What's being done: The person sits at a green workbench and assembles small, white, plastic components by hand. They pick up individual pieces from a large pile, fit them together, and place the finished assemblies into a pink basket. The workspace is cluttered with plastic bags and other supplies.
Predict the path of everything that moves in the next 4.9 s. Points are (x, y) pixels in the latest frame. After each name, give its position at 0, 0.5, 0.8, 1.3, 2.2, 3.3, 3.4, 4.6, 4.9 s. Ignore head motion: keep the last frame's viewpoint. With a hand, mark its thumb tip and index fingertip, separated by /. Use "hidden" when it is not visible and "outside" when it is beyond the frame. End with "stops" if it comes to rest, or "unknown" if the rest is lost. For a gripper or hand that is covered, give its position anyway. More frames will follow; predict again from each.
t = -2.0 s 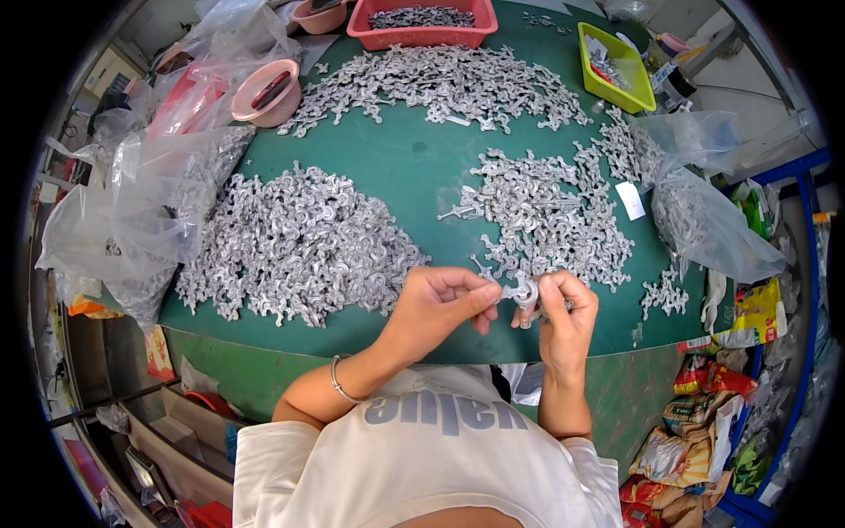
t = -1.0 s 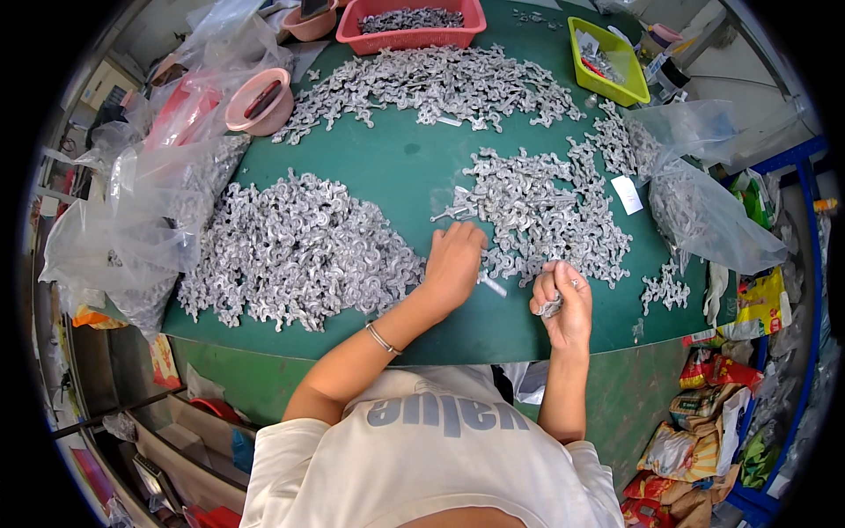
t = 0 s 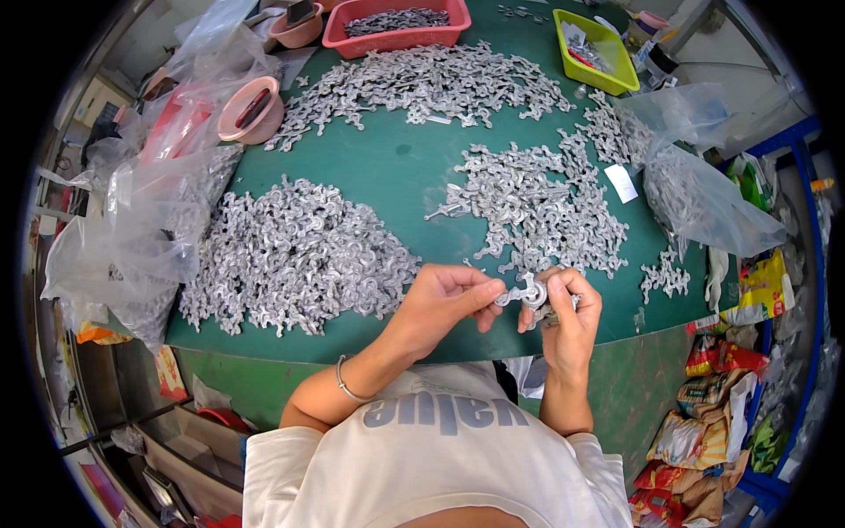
small grey-white curved part: (526, 293) (532, 309) (532, 317) (534, 319) (566, 341) (578, 344) (577, 344) (574, 328) (573, 326)
left hand: (495, 288)/(501, 298) (504, 322)/(509, 320) (507, 340)/(513, 332) (512, 342)/(515, 338) (538, 374)/(548, 351) (553, 377)/(557, 355) (552, 378)/(556, 356) (545, 344)/(554, 335) (542, 338)/(552, 330)

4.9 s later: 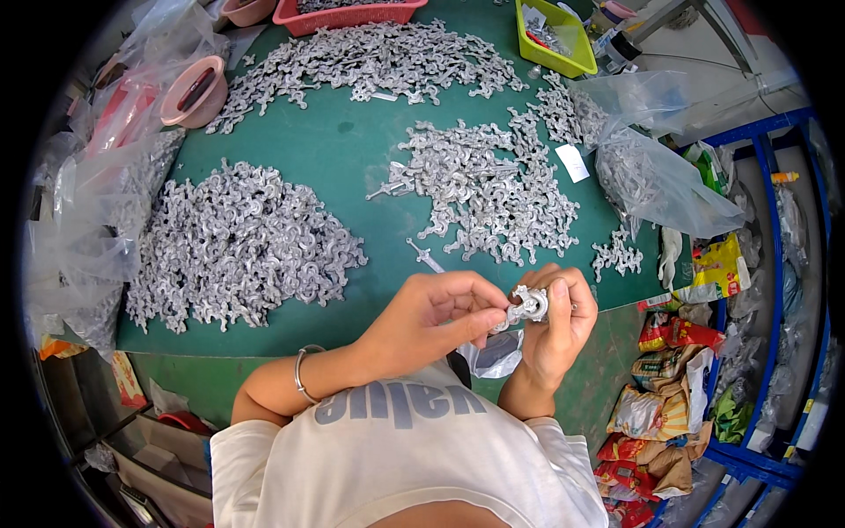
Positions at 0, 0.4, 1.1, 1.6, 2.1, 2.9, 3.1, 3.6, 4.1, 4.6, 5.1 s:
bunch of small grey-white parts: hidden hidden (533, 275) (528, 276) (521, 276) (531, 306) (533, 309) (536, 323) (523, 344) (508, 305) (504, 283)
small grey-white curved part: hidden hidden hidden hidden (490, 245) (484, 271) (486, 274) (493, 286) (498, 295) (491, 282) hidden
left hand: (495, 320)/(505, 311) (496, 319)/(504, 306) (487, 299)/(491, 288) (468, 293)/(471, 280) (467, 259)/(470, 232) (459, 277)/(465, 250) (461, 281)/(469, 254) (467, 287)/(478, 260) (474, 286)/(492, 268) (475, 276)/(488, 254) (453, 207)/(452, 193)
right hand: (553, 282)/(540, 297) (554, 274)/(541, 296) (558, 245)/(539, 258) (506, 220)/(515, 207) (517, 244)/(506, 256) (495, 292)/(502, 277) (496, 297)/(505, 278) (491, 311)/(504, 299) (481, 317)/(496, 315) (513, 285)/(507, 247) (508, 253)/(503, 229)

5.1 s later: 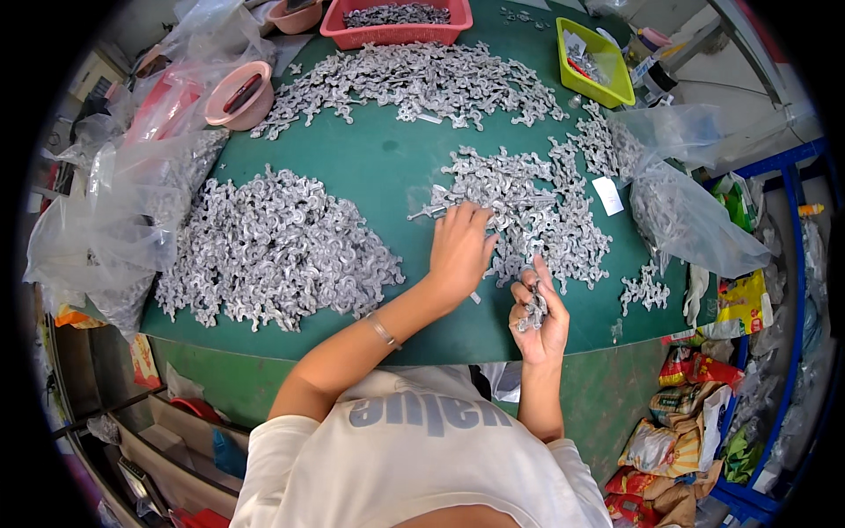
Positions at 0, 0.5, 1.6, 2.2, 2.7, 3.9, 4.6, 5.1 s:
bunch of small grey-white parts: (533, 312) (542, 312) (535, 333) (534, 328) (545, 299) (524, 317) (542, 324) (545, 328)
small grey-white curved part: hidden hidden hidden hidden hidden (518, 275) (508, 298) (510, 300)
left hand: (491, 234)/(491, 220) (480, 214)/(478, 200) (513, 270)/(505, 282) (512, 268)/(508, 285) (459, 218)/(451, 202) (504, 290)/(513, 253) (492, 301)/(506, 274) (492, 303)/(510, 276)
right hand: (540, 283)/(537, 259) (552, 281)/(546, 260) (554, 293)/(535, 289) (532, 317)/(527, 283) (562, 290)/(555, 254) (535, 290)/(533, 284) (512, 320)/(536, 298) (516, 328)/(537, 305)

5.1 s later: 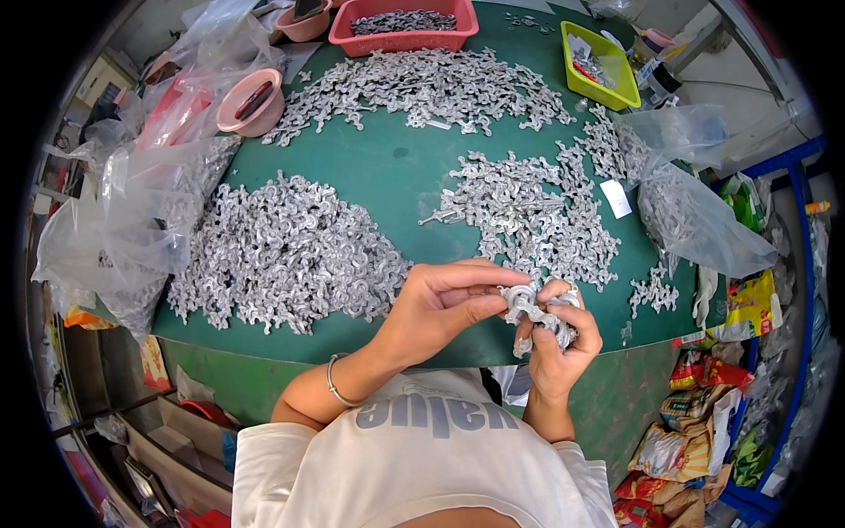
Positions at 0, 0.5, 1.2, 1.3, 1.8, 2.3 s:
bunch of small grey-white parts: (554, 330) (554, 331) (515, 311) (516, 307) (504, 291) hidden
small grey-white curved part: (520, 302) (522, 302) (487, 263) (470, 253) hidden hidden
left hand: (502, 305)/(520, 278) (502, 309)/(514, 275) (467, 268)/(472, 249) (452, 260)/(455, 244) (410, 27)/(380, 24) (527, 301)/(527, 256)
right hand: (525, 329)/(547, 307) (526, 327)/(546, 305) (530, 288)/(523, 263) (528, 282)/(518, 259) (515, 266)/(507, 253) (513, 256)/(492, 244)

